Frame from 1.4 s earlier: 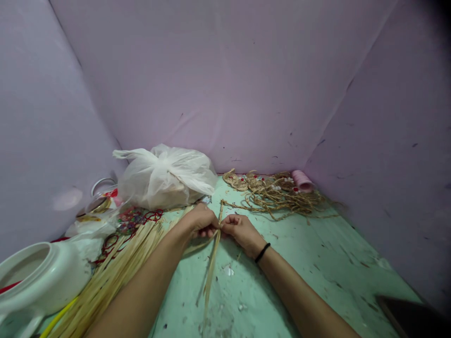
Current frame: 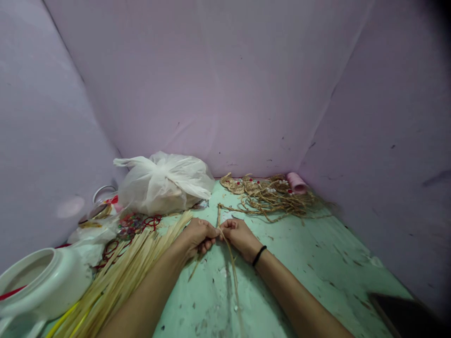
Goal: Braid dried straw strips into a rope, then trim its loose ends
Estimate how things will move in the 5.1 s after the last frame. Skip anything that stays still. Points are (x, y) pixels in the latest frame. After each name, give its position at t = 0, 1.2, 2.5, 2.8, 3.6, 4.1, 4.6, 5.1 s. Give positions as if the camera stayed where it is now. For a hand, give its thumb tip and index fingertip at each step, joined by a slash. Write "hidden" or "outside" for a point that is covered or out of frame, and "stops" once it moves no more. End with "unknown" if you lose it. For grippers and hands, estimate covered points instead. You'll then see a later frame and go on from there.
left hand: (221, 232)/(218, 237) (217, 235)/(213, 237) (214, 235)/(213, 237) (215, 236)/(212, 238) (217, 237)/(214, 239) (217, 238)/(212, 239) (217, 236)/(209, 237) (217, 232)/(207, 234)
right hand: (221, 234)/(221, 236) (224, 236)/(224, 242) (235, 272)/(233, 256) (237, 280)/(232, 258) (240, 288)/(231, 265) (242, 290)/(230, 267) (248, 282)/(234, 267) (249, 287)/(236, 264)

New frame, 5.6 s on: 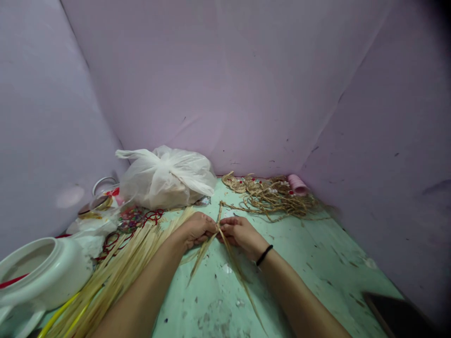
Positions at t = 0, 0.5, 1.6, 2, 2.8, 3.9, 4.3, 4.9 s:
left hand: (220, 230)/(210, 231) (216, 233)/(214, 238) (218, 233)/(216, 237) (218, 235)/(212, 235) (217, 232)/(215, 233) (217, 231)/(211, 232) (216, 234)/(215, 243) (218, 233)/(217, 238)
right hand: (221, 229)/(220, 225) (220, 231)/(222, 237) (222, 234)/(221, 235) (226, 235)/(225, 241) (225, 227)/(223, 227) (222, 231)/(223, 238) (222, 232)/(222, 235) (221, 230)/(221, 234)

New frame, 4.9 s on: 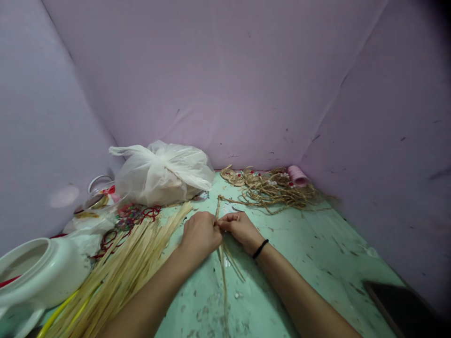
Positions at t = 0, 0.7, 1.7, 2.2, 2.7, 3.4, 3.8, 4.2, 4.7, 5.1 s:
left hand: (215, 228)/(216, 232) (219, 227)/(222, 231) (220, 229)/(217, 230) (217, 229)/(211, 230) (216, 227)/(214, 228) (183, 215)/(186, 218) (168, 253)/(166, 249) (200, 224)/(199, 229) (214, 226)/(209, 235) (213, 229)/(210, 232)
right hand: (219, 225)/(219, 229) (220, 225)/(224, 230) (224, 230)/(221, 231) (222, 236)/(219, 243) unknown

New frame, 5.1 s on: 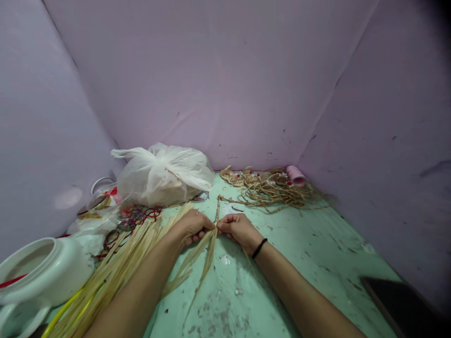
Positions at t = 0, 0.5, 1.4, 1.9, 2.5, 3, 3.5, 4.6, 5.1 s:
right hand: (218, 226)/(219, 229) (219, 227)/(219, 229) (218, 225)/(220, 229) (220, 228)/(220, 229) (223, 233)/(222, 231) (221, 235)/(220, 240) (222, 223)/(225, 232) (160, 332)/(151, 314) (229, 229)/(223, 231)

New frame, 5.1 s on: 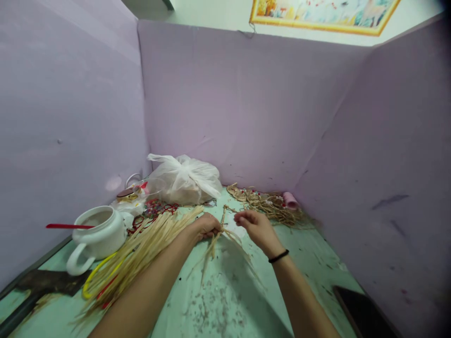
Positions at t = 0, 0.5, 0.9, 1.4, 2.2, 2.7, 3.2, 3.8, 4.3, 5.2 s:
right hand: (235, 224)/(231, 225) (223, 225)/(225, 229) (226, 239)/(227, 234) (227, 236)/(232, 238) (225, 223)/(224, 229) (224, 230)/(225, 233) (228, 232)/(230, 231) (226, 233)/(225, 234) (227, 235)/(225, 240) (224, 229)/(226, 232)

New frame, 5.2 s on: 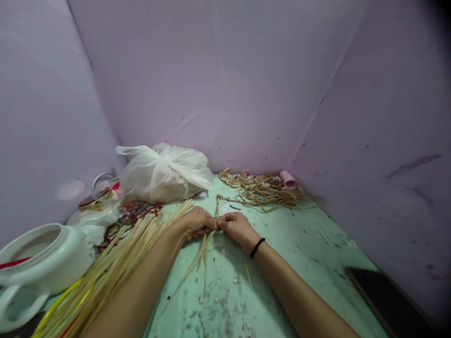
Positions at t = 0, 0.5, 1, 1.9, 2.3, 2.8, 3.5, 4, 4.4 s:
left hand: (216, 227)/(211, 229) (211, 232)/(210, 235) (223, 236)/(222, 235) (220, 229)/(214, 231) (218, 226)/(210, 229) (217, 233)/(215, 237) (216, 233)/(217, 227) (143, 204)/(143, 206) (204, 218)/(210, 206)
right hand: (218, 226)/(220, 229) (219, 230)/(220, 232) (221, 231)/(224, 231) (223, 234)/(222, 239) (225, 212)/(225, 221) (219, 230)/(222, 235) (220, 224)/(224, 228) (219, 225)/(224, 228) (224, 220)/(228, 224)

